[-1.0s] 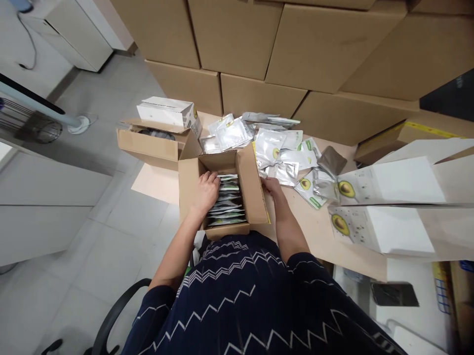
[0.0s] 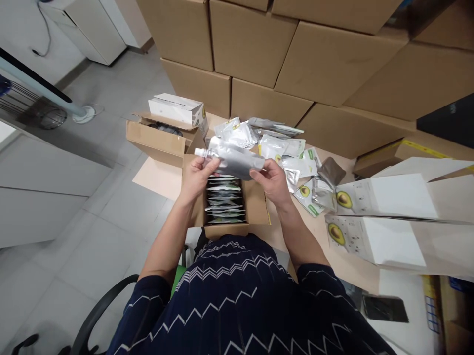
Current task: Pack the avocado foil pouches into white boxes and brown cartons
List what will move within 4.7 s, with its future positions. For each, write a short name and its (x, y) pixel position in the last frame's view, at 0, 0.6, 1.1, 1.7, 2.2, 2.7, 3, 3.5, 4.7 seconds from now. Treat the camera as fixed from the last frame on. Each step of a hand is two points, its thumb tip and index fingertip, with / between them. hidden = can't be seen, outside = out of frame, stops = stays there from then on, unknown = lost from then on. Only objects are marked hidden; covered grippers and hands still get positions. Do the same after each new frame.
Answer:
brown carton with yellow tape: (225, 199) (225, 199) (225, 199) (225, 199) (225, 199) (225, 199) (225, 199) (224, 191) (212, 195)
avocado foil pouch: (233, 161) (230, 177) (232, 176) (230, 178) (225, 177) (225, 177) (225, 177) (225, 177) hidden
avocado foil pouch: (299, 168) (299, 168) (298, 166) (297, 139) (219, 162) (220, 168) (221, 168) (223, 169) hidden
left hand: (219, 161)/(218, 161) (217, 175)/(222, 174) (225, 175)/(227, 168) (218, 175)/(221, 157) (207, 166)/(205, 150) (208, 166)/(208, 155) (208, 167)/(210, 156) (267, 227)/(258, 204) (203, 236)/(179, 222)
right hand: (252, 170)/(258, 170) (267, 160)/(267, 161) (269, 164)/(273, 167) (319, 143)/(318, 141) (224, 157)/(218, 158) (227, 165)/(226, 166) (225, 168)/(226, 166) (237, 153)/(241, 142) (247, 190)/(238, 189)

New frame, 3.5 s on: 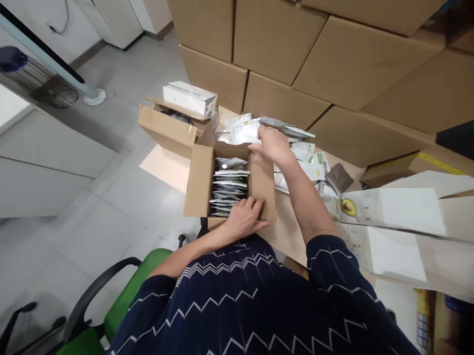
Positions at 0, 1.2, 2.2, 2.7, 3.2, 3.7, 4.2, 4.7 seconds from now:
brown carton with yellow tape: (230, 184) (218, 187) (219, 180) (224, 185) (220, 184) (183, 168) (181, 161) (188, 163)
white avocado box: (385, 251) (385, 251) (385, 251) (385, 251) (385, 251) (385, 251) (385, 251) (405, 246)
left hand: (270, 224)/(263, 201) (205, 227)/(184, 210) (197, 191)/(166, 165) (194, 196)/(198, 188) (196, 187)/(191, 183) (150, 155)/(151, 158) (160, 156)/(158, 153) (215, 181)/(210, 165)
right hand: (248, 148)/(253, 138) (254, 186)/(244, 185) (246, 174)/(250, 144) (253, 181)/(247, 173) (246, 177)/(245, 174) (207, 177)/(208, 166) (205, 176)/(208, 163) (374, 221)/(376, 213)

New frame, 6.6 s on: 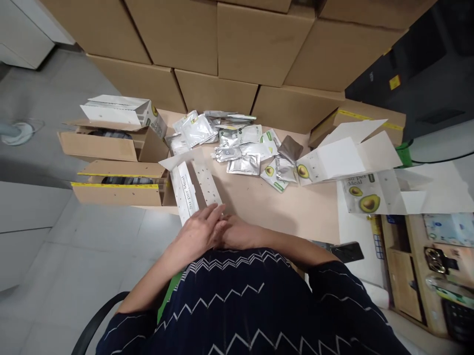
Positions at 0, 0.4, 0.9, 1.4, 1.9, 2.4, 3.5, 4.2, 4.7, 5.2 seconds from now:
white avocado box: (194, 189) (198, 196) (200, 192) (212, 196) (215, 195) (213, 192) (207, 184) (208, 185) (211, 189) (216, 195)
avocado foil pouch: (199, 130) (199, 130) (199, 130) (197, 132) (194, 137) (192, 137) hidden (220, 207) (227, 207) (222, 207)
left hand: (223, 221)/(229, 206) (200, 226)/(193, 220) (209, 223)/(206, 219) (214, 219)/(218, 221) (216, 219)/(218, 221) (215, 219)/(218, 220) (208, 218)/(212, 218) (211, 217)/(213, 206) (214, 215)/(218, 214) (214, 212)/(216, 211)
right hand: (212, 245)/(211, 240) (219, 224)/(216, 200) (230, 218)/(228, 187) (212, 137)/(212, 136) (202, 139)/(207, 125) (203, 140)/(209, 135) unknown

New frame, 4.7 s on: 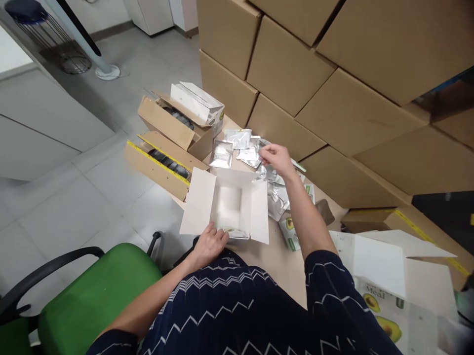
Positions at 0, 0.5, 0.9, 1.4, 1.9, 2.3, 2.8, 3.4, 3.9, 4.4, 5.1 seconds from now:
avocado foil pouch: (234, 233) (231, 223) (232, 224) (234, 230) (233, 234) hidden hidden hidden hidden hidden hidden
avocado foil pouch: (221, 155) (219, 156) (227, 160) (298, 142) (225, 216) (234, 225) (235, 226) (234, 225) (235, 225) (238, 233) hidden
avocado foil pouch: (238, 138) (238, 138) (238, 138) (238, 138) (238, 138) (238, 138) (238, 138) (237, 147) (277, 176) (274, 212) (305, 199)
left hand: (221, 236)/(225, 236) (223, 233)/(226, 234) (223, 232)/(227, 232) (223, 233)/(227, 233) (224, 234)/(228, 230) (220, 232)/(234, 221) (224, 233)/(228, 231) stops
right hand: (257, 153)/(256, 157) (222, 157)/(223, 140) (232, 164)/(239, 151) (306, 154)/(310, 147) (235, 214)/(228, 213) (238, 228)/(237, 231) (253, 149)/(251, 148) (248, 154)/(244, 153) (284, 177)/(286, 172) (265, 221)/(269, 224) (314, 219)/(305, 206)

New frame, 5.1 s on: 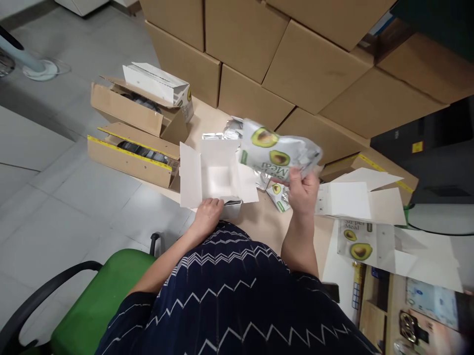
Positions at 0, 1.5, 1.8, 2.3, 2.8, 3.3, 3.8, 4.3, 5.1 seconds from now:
avocado foil pouch: (278, 153) (228, 198) (226, 195) (224, 195) (224, 195) (227, 196) hidden hidden hidden
avocado foil pouch: (213, 137) (213, 137) (213, 137) (213, 140) (215, 140) (284, 118) (216, 184) (217, 187) (225, 190)
left hand: (216, 208)/(220, 207) (216, 204)/(223, 195) (214, 203)/(223, 197) (215, 206)/(224, 198) (216, 206)/(224, 198) (218, 202)/(225, 197) (218, 203)/(220, 202) stops
right hand: (290, 169)/(282, 162) (226, 204)/(222, 199) (263, 139)/(258, 146) (218, 147)/(216, 133) (220, 145)/(222, 140) (292, 136)/(293, 132) (225, 183)/(219, 182) (223, 190)/(218, 186) unknown

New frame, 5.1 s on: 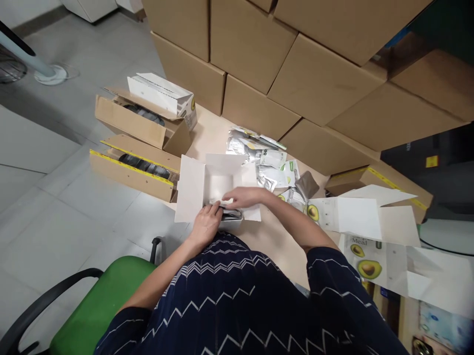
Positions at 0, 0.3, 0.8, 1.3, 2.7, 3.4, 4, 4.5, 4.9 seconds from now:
avocado foil pouch: (259, 139) (259, 139) (261, 144) (259, 171) (226, 206) (226, 202) (225, 203) hidden hidden
avocado foil pouch: hidden hidden hidden hidden (266, 147) (264, 144) (286, 143) (217, 189) (218, 192)
left hand: (216, 216)/(221, 212) (216, 216)/(221, 212) (215, 216)/(222, 212) (217, 216)/(223, 212) (226, 215)/(218, 212) stops

